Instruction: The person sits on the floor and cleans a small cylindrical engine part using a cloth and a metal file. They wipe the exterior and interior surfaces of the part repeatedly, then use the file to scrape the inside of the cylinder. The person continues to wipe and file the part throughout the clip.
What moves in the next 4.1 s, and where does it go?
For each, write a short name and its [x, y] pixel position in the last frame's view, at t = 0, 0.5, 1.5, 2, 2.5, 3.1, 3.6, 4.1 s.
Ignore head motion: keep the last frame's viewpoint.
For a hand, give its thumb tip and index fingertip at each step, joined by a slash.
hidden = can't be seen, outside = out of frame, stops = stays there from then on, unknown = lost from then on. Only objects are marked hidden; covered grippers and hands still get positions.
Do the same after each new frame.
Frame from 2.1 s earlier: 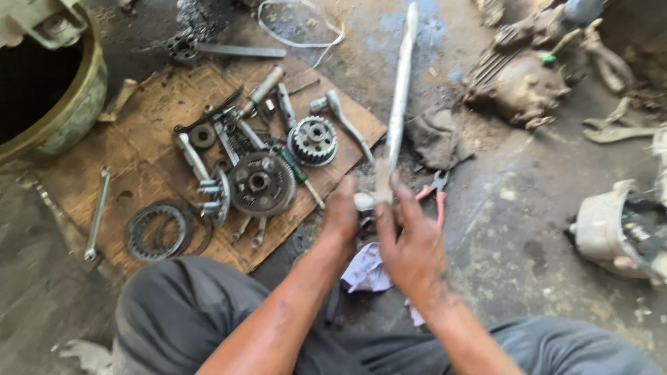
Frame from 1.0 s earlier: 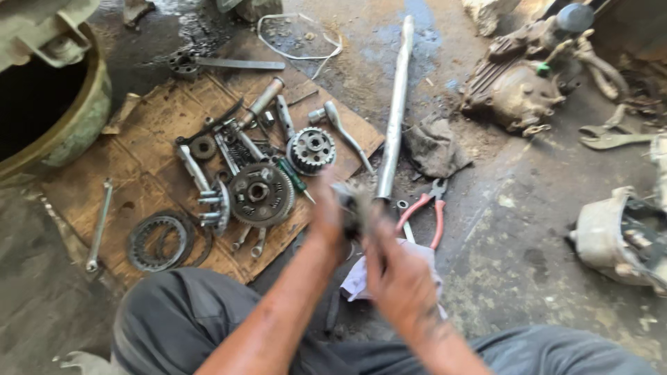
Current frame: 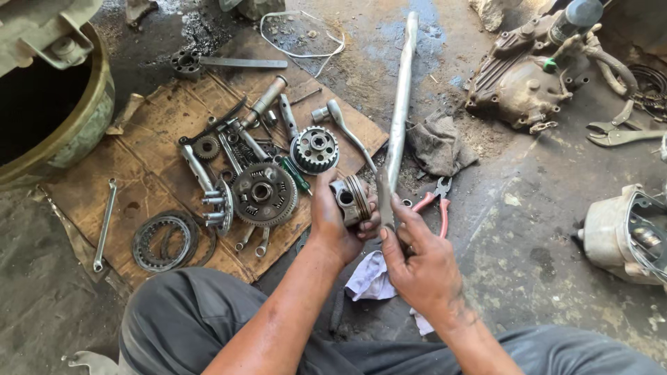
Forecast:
small grooved metal piston: [351, 200] [348, 197] [330, 185] [362, 212] [369, 206] [363, 200] stops
flat metal file blade: [386, 208] [373, 216] [423, 224] [461, 216] [414, 263] [397, 223] [390, 220] [386, 220]
left hand: [331, 166]/[364, 188] [324, 164]/[358, 180] [307, 155]/[337, 173] [337, 171]/[374, 198] [345, 163]/[372, 185] [332, 163]/[362, 183] [331, 170]/[359, 186] [329, 170]/[357, 176]
right hand: [382, 230]/[392, 191] [375, 241]/[379, 201] [426, 226]/[424, 196] [460, 220]/[454, 203] [412, 240]/[388, 230] [400, 241]/[403, 212] [397, 244]/[401, 217] [396, 248]/[396, 217]

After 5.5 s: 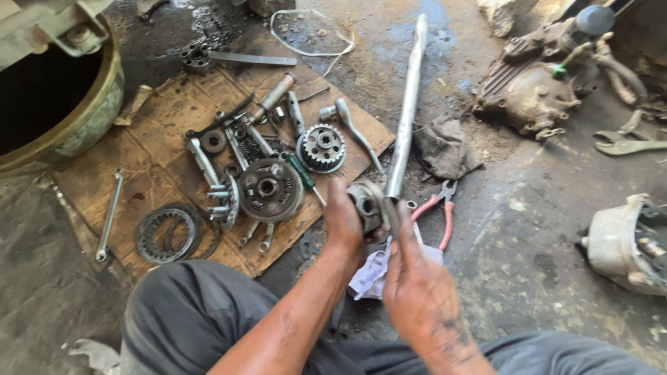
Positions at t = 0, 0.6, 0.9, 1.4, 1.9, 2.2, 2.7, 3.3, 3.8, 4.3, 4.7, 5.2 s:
small grooved metal piston: [367, 206] [365, 210] [404, 211] [363, 200] [370, 205] [368, 200] [366, 205] [387, 205] [368, 198] stops
flat metal file blade: [392, 221] [388, 223] [417, 207] [389, 218] [394, 220] [389, 217] [392, 222] [417, 208] [410, 212] [404, 212] [401, 214] [395, 212]
left hand: [346, 183]/[368, 195] [348, 182]/[371, 194] [395, 192]/[393, 208] [348, 170]/[374, 188] [353, 172]/[377, 183] [353, 170]/[380, 183] [348, 173]/[374, 185] [366, 174]/[382, 189] [349, 167]/[377, 179] [345, 168]/[369, 173] [340, 170]/[369, 175] [344, 174]/[366, 178]
right hand: [394, 248]/[406, 199] [389, 249]/[406, 200] [417, 227]/[427, 188] [393, 248]/[407, 202] [398, 246]/[408, 202] [393, 246]/[406, 198] [395, 254]/[409, 205] [418, 228]/[403, 215] [416, 232]/[422, 227] [412, 235]/[417, 226] [408, 237]/[413, 231] [396, 233]/[404, 239]

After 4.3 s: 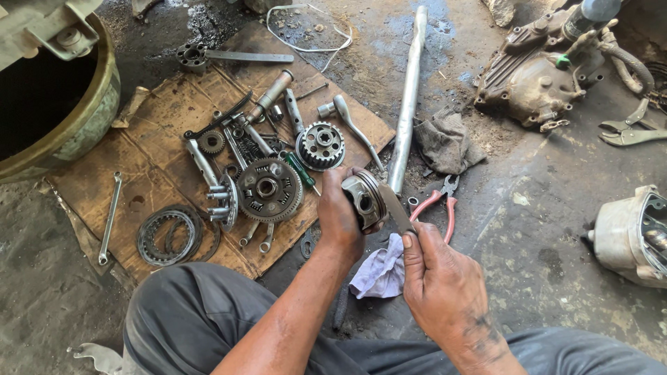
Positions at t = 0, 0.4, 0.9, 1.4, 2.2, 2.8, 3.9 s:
small grooved metal piston: [365, 199] [364, 201] [363, 203] [363, 203] [376, 212] [389, 221] [367, 215]
flat metal file blade: [398, 214] [395, 215] [390, 213] [388, 213] [399, 212] [408, 196] [385, 225]
left hand: [338, 169]/[363, 174] [334, 171]/[363, 176] [338, 175]/[360, 179] [333, 176]/[358, 177] [353, 182]/[371, 201] [354, 193]/[376, 201] [351, 189]/[376, 200]
right hand: [407, 237]/[412, 227] [403, 239]/[408, 232] [392, 235]/[400, 240] [395, 235]/[401, 228] [402, 231]/[407, 240] [409, 215]/[415, 228] [390, 248]/[396, 246]

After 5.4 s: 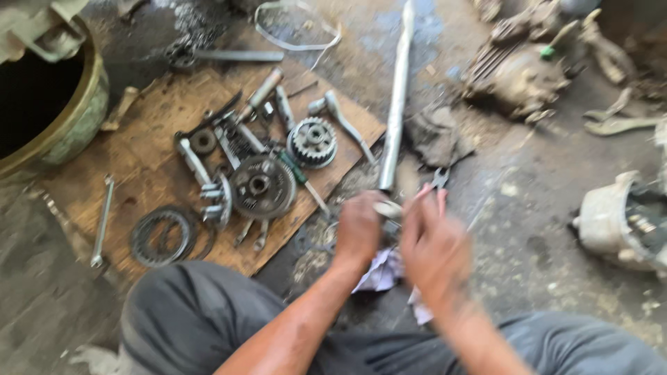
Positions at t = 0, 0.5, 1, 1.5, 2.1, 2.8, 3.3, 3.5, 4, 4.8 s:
small grooved metal piston: [388, 216] [369, 195] [353, 205] [354, 203] [368, 206] [374, 211] [366, 208] [372, 209] [394, 230] [387, 222]
flat metal file blade: [406, 194] [393, 203] [373, 214] [398, 220] [390, 215] [411, 201] [388, 208] [392, 205] [416, 181] [408, 193]
left hand: [364, 189]/[381, 203] [348, 174]/[362, 176] [340, 181]/[361, 188] [336, 175]/[365, 188] [349, 177]/[369, 183] [354, 186]/[376, 190] [344, 179]/[364, 183] [346, 184]/[369, 188] [369, 204]/[388, 218] [357, 197]/[379, 210]
right hand: [410, 204]/[417, 193] [390, 220]/[398, 228] [375, 235]/[384, 238] [397, 241]/[407, 245] [389, 236]/[402, 246] [410, 219]/[411, 225] [392, 226]/[398, 228] [394, 222]/[404, 234] [417, 203]/[421, 217] [408, 212]/[414, 223]

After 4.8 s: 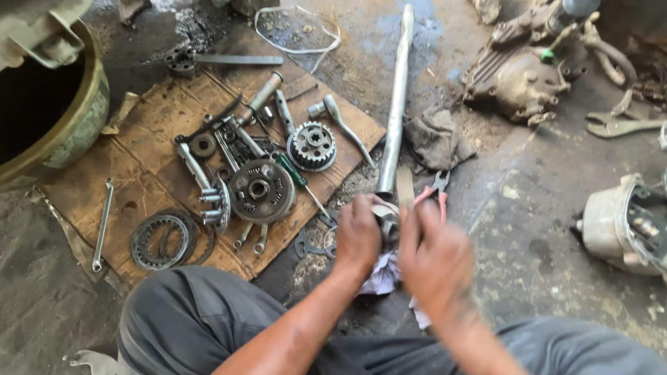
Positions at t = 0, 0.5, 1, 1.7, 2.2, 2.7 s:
small grooved metal piston: [386, 222] [348, 201] [363, 205] [382, 216] [370, 215] [366, 221]
flat metal file blade: [405, 193] [394, 222] [385, 213] [405, 169] [397, 205] [391, 219]
left hand: [354, 197]/[378, 210] [328, 172]/[351, 182] [344, 175]/[367, 182] [349, 194]/[374, 203] [343, 200]/[366, 212] [348, 199]/[374, 208]
right hand: [405, 212]/[412, 223] [396, 242]/[405, 246] [389, 231]/[399, 239] [403, 196]/[410, 212] [392, 218]/[399, 225] [387, 232]/[397, 243]

